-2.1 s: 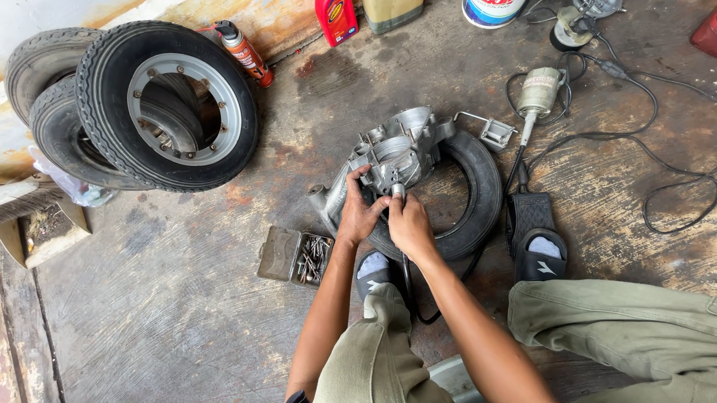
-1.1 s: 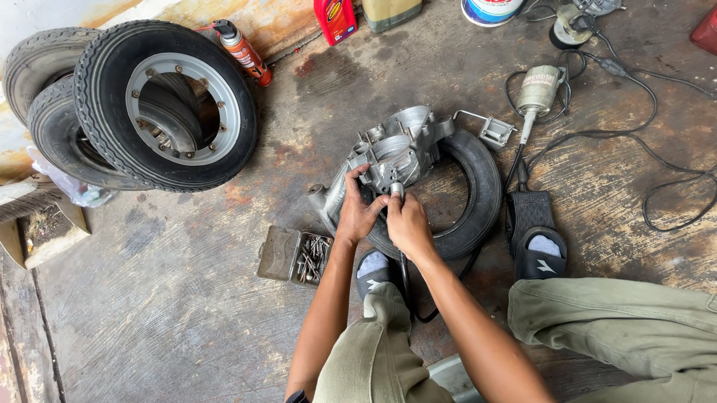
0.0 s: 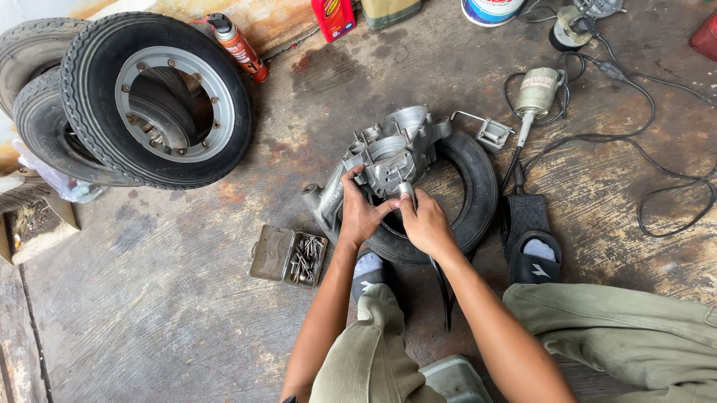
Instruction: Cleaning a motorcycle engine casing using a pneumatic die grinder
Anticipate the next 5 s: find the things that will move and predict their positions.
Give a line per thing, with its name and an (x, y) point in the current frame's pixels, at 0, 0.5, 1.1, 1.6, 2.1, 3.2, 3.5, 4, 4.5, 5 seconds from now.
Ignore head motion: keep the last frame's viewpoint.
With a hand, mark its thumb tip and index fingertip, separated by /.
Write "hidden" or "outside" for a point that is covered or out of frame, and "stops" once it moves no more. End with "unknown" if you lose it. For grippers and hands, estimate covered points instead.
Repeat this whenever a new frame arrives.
die grinder handpiece with flexible shaft: (407, 191) (404, 191) (405, 192) (403, 193) (402, 195) (408, 188) (409, 186) (435, 174) (423, 161) (448, 150)
left hand: (402, 203)/(360, 168) (400, 201)/(358, 169) (401, 204)/(356, 170) (399, 204)/(357, 171) (397, 205)/(356, 171) (404, 203)/(353, 172) (404, 202)/(353, 171) (387, 201)/(350, 167) (384, 201)/(352, 172) (378, 172)/(366, 122)
right hand: (405, 197)/(404, 208) (399, 197)/(403, 206) (401, 196)/(405, 207) (399, 197)/(404, 208) (397, 199)/(402, 210) (403, 195)/(408, 202) (405, 192)/(410, 199) (417, 186)/(426, 177) (398, 183)/(415, 147) (405, 167)/(439, 135)

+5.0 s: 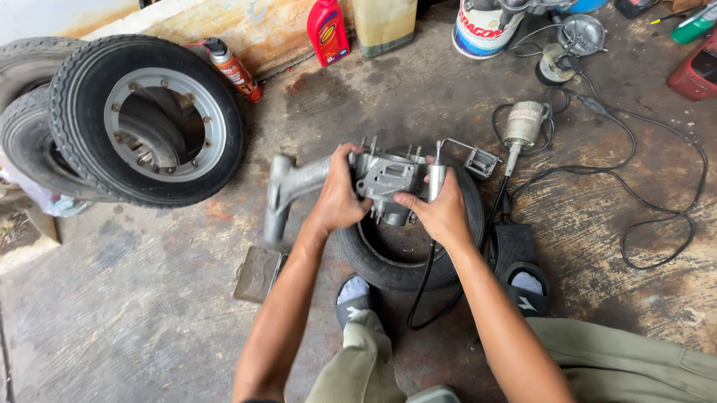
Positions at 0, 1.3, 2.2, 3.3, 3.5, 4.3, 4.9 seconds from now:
silver aluminium engine casing: (381, 181) (393, 197) (391, 207) (385, 211) stops
die grinder handpiece with flexible shaft: (436, 181) (441, 208) (434, 215) (419, 245) (410, 253) (399, 249) (399, 249)
left hand: (367, 200)/(357, 151) (373, 205)/(392, 159) (368, 223)/(377, 177) (384, 254)/(348, 181) (390, 252)/(351, 180) (397, 275)/(345, 185) (398, 273)/(347, 186)
right hand: (394, 197)/(427, 165) (397, 218)/(433, 207) (393, 228)/(425, 206) (419, 253)/(408, 248) (411, 260)/(402, 257) (399, 253)/(390, 266) (400, 251)/(392, 266)

